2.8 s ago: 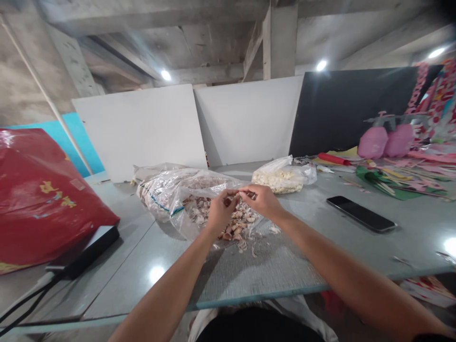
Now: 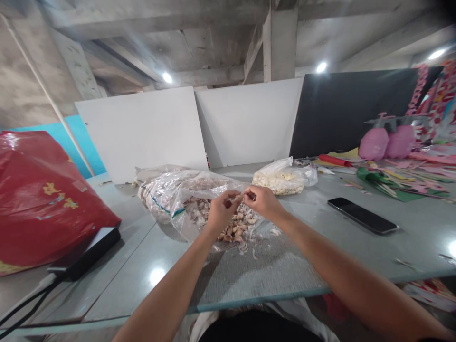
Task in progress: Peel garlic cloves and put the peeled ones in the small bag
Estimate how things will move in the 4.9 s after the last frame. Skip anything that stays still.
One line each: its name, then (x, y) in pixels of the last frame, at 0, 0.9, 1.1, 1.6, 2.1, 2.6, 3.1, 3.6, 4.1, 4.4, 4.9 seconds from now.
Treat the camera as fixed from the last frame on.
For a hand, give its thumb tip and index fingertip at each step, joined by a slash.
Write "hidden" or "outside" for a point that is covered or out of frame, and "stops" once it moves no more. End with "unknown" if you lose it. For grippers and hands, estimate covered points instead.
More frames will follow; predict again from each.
pale garlic clove: (242, 195) (239, 196) (239, 196) (238, 196) (237, 195) (229, 190) (236, 194) (237, 191) (239, 193) (240, 193) (235, 192)
left hand: (241, 199)/(239, 195) (241, 200)/(238, 196) (241, 199)/(236, 196) (242, 200)/(238, 197) (239, 196)/(234, 195) (231, 191)/(227, 189) (237, 195)/(237, 190) (239, 197)/(238, 188) (238, 201)/(241, 191) (239, 201)/(241, 192) (237, 194)/(237, 189)
right hand: (247, 197)/(244, 198) (245, 197)/(240, 199) (245, 196)/(240, 197) (245, 197)/(240, 199) (246, 194)/(242, 195) (247, 194)/(241, 194) (241, 197)/(238, 193) (242, 195)/(237, 191) (243, 196)/(238, 198) (244, 197)/(240, 197) (248, 193)/(245, 194)

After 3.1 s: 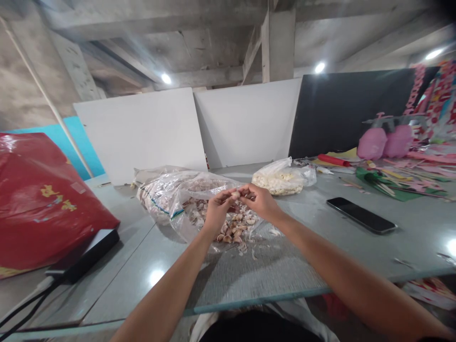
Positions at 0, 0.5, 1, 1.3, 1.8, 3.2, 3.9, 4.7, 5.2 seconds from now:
pale garlic clove: (235, 195) (236, 192) (238, 194) (239, 194) (234, 193) (235, 193) (234, 197) (239, 198) (254, 189)
left hand: (236, 196)/(236, 191) (238, 197)/(237, 189) (237, 202)/(240, 192) (238, 202)/(240, 193) (236, 195)/(236, 189) (237, 196)/(236, 192) (236, 196)/(232, 197) (241, 202)/(237, 197) (238, 208)/(240, 204)
right hand: (240, 198)/(237, 193) (241, 196)/(236, 192) (242, 196)/(238, 199) (243, 197)/(239, 197) (247, 194)/(244, 195) (247, 192)/(244, 195) (238, 199)/(234, 194) (244, 197)/(241, 202) (253, 190)/(256, 192)

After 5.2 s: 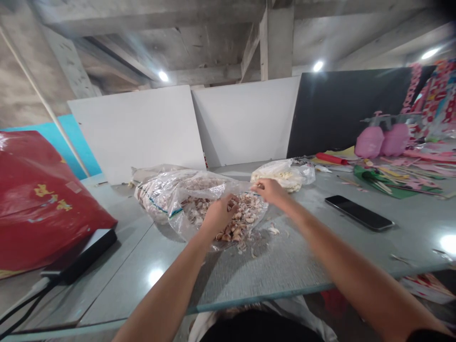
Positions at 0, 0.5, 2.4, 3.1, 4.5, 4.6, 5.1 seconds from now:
pale garlic clove: (253, 187) (289, 170) hidden hidden hidden hidden hidden
left hand: (237, 207)/(239, 202) (232, 206)/(234, 204) (237, 216)/(239, 216) (221, 215)/(229, 213) (237, 214)/(240, 209) (238, 213)/(241, 209) (237, 206)/(241, 201)
right hand: (252, 188)/(255, 191) (290, 170)/(287, 163) (283, 175)/(278, 176) (252, 195)/(247, 198) (243, 214)/(244, 213) (242, 213)/(243, 213) (243, 205)/(245, 209)

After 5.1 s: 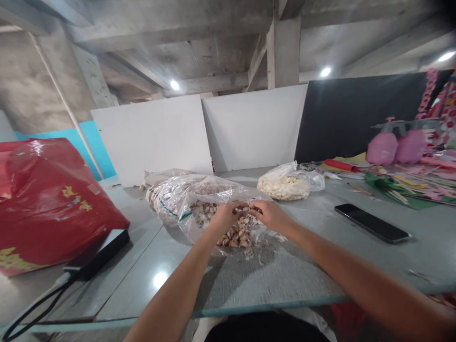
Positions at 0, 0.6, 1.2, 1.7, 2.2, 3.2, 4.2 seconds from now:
right hand: (251, 211)/(252, 214) (247, 210)/(250, 208) (248, 212)/(243, 206) (250, 211)/(251, 211) (251, 212)/(252, 212) (252, 209)/(252, 210) (254, 212)/(250, 214)

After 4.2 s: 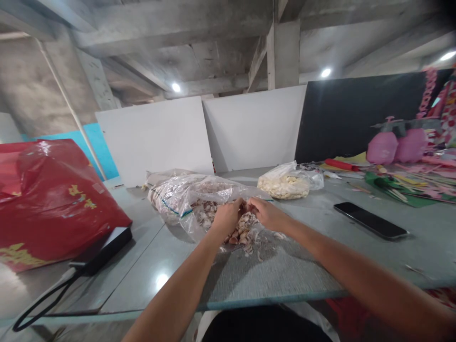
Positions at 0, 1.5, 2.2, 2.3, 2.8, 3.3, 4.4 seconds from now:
right hand: (254, 210)/(250, 212) (249, 207)/(251, 212) (249, 207)/(250, 214) (249, 208)/(250, 214) (249, 210)/(252, 215) (253, 211)/(258, 218) (252, 211)/(257, 218)

